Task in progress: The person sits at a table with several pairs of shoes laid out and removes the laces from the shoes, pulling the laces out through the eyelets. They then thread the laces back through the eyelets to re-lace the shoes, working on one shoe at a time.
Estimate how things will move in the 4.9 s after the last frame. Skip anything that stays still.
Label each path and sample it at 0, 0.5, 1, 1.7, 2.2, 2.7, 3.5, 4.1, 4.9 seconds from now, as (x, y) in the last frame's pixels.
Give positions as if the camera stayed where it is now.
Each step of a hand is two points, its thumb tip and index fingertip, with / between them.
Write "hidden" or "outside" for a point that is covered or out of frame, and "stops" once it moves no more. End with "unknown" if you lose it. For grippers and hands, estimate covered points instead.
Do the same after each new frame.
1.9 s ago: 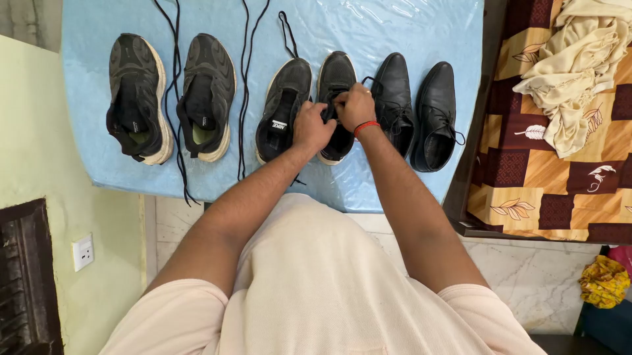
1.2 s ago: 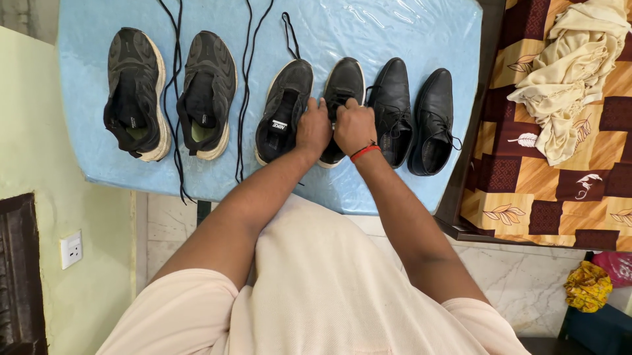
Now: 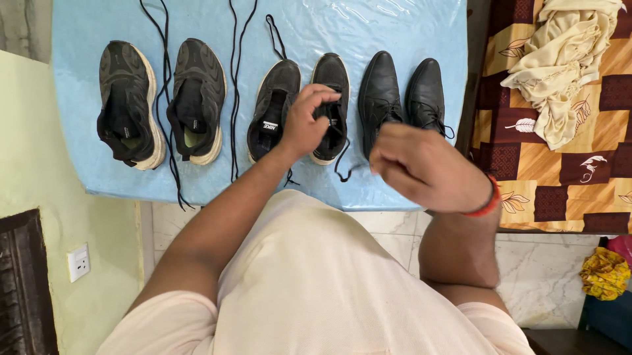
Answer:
black shoelace: (342, 163) (335, 107) (336, 109) (337, 109) (336, 106) (343, 102) (345, 103) (334, 110) (341, 98)
left hand: (325, 116)/(339, 93) (331, 98)/(330, 99) (339, 113)/(336, 114) (337, 110)/(336, 112) (338, 108)/(334, 111) (345, 110)/(342, 101) (339, 130)/(341, 108) (337, 138)/(329, 123) (329, 120)/(318, 113)
right hand: (390, 166)/(386, 166) (348, 108)/(357, 100) (347, 117)/(343, 115) (343, 119)/(343, 109) (342, 102)/(339, 105) (354, 90)/(355, 93) (374, 77)/(368, 79) (343, 117)/(343, 112) (361, 66)/(349, 70)

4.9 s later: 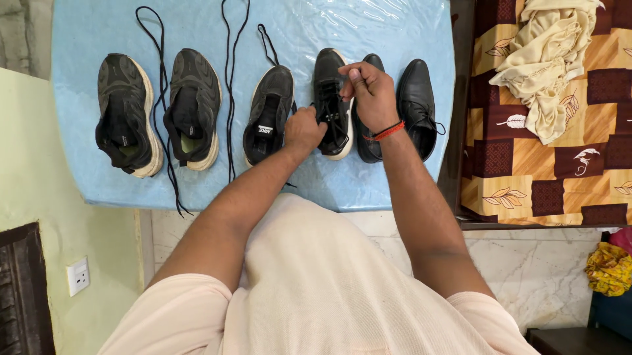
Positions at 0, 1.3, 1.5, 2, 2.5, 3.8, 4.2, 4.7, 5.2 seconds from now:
black sneaker with white sole: (333, 103) (322, 110) (323, 114) (323, 114) (322, 110) stops
black shoelace: (334, 102) (331, 103) (329, 102) (352, 104) (323, 103) stops
left hand: (324, 124)/(313, 118) (322, 125)/(305, 113) (318, 108)/(314, 87) (344, 87)/(363, 57) (315, 107)/(311, 105) (314, 113)/(310, 110) (313, 112)/(309, 112) (317, 113)/(315, 110) (317, 125)/(312, 104)
right hand: (351, 69)/(340, 73) (368, 75)/(358, 76) (357, 100)/(347, 100) (357, 89)/(360, 73) (327, 116)/(322, 107) (322, 119)/(314, 114) (319, 118)/(316, 119) (318, 115)/(316, 118) (315, 113)/(314, 116)

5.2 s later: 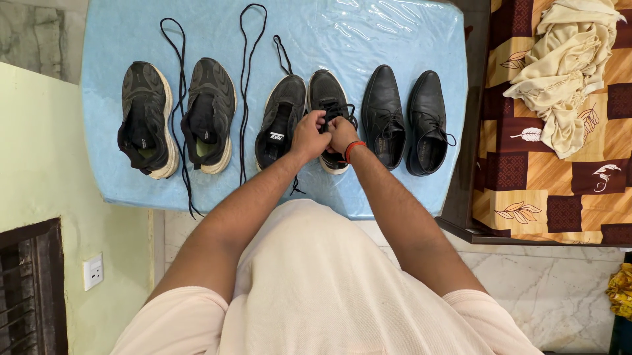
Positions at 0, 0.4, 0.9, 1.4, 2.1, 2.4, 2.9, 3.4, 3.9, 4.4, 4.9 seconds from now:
black shoelace: (334, 112) (334, 111) (333, 135) (324, 166) (351, 155) (340, 117) (341, 116) (340, 116) (338, 116) (343, 118) (364, 114)
left hand: (328, 133)/(323, 113) (331, 147)/(310, 113) (332, 154)/(318, 123) (326, 142)/(315, 122) (362, 131)/(371, 121) (340, 120)/(338, 122) (346, 124)/(344, 126) (349, 127)/(345, 130) (348, 127)/(345, 131) (354, 126)/(343, 120) (355, 128)/(350, 120)
right hand: (326, 121)/(325, 124) (329, 119)/(333, 119) (337, 161)/(336, 167) (344, 227)/(337, 229) (364, 131)/(368, 133) (353, 129)/(358, 118) (356, 126)/(355, 127) (357, 129)/(356, 131) (358, 125)/(354, 129) (359, 123)/(358, 125) (391, 92)/(385, 98)

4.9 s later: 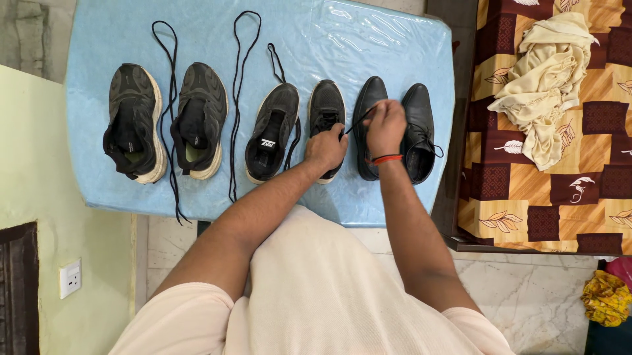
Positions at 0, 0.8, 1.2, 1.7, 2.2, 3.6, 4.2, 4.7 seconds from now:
black shoelace: (355, 123) (347, 131) (347, 131) (326, 121) (326, 124) (333, 122) (330, 123) (329, 130)
left hand: (345, 137)/(341, 128) (349, 135)/(340, 126) (337, 139)/(332, 115) (323, 150)/(317, 130) (324, 143)/(314, 145) (310, 127)/(317, 118) (324, 126)/(321, 125) (321, 128)/(319, 128)
right hand: (382, 103)/(376, 107) (390, 110)/(381, 110) (398, 98)/(389, 97) (330, 140)/(319, 129) (336, 120)/(328, 123) (349, 129)/(349, 119) (328, 146)/(336, 142) (326, 144)/(330, 137)

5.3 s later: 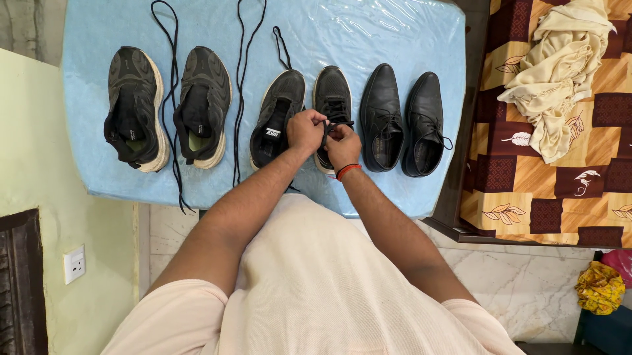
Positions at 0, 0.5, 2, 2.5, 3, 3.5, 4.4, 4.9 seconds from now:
black shoelace: (334, 117) (333, 117) (339, 135) (352, 138) (347, 132) (335, 120) stops
left hand: (327, 120)/(324, 119) (327, 123)/(320, 126) (325, 137)/(317, 115) (328, 137)/(317, 113) (359, 142)/(360, 126) (343, 139)/(339, 139) (348, 132)/(345, 133) (348, 131)/(344, 133)
right hand: (324, 134)/(327, 129) (332, 131)/(329, 128) (352, 142)/(351, 143) (380, 147)/(377, 150) (366, 128)/(366, 127) (351, 137)/(354, 133) stops

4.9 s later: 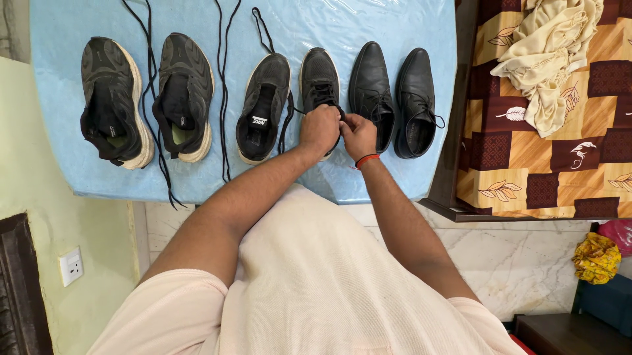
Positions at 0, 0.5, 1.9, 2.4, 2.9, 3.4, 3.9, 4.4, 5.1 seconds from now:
black shoelace: (329, 104) (334, 106) (334, 105) (322, 92) (327, 94) (327, 94) (326, 95) stops
left hand: (339, 115)/(335, 118) (338, 114)/(335, 113) (319, 112)/(304, 116) (313, 98)/(309, 102) (327, 104)/(329, 99) (333, 98)/(320, 88) (331, 104)/(324, 108) (327, 97)/(324, 106) (320, 103)/(322, 98)
right hand: (341, 122)/(341, 118) (346, 114)/(340, 114) (369, 102)/(368, 101) (366, 98)/(365, 82) (338, 95)/(337, 92) (330, 103)/(327, 106) (335, 108)/(334, 102) (328, 112)/(330, 104) (337, 109)/(335, 108)

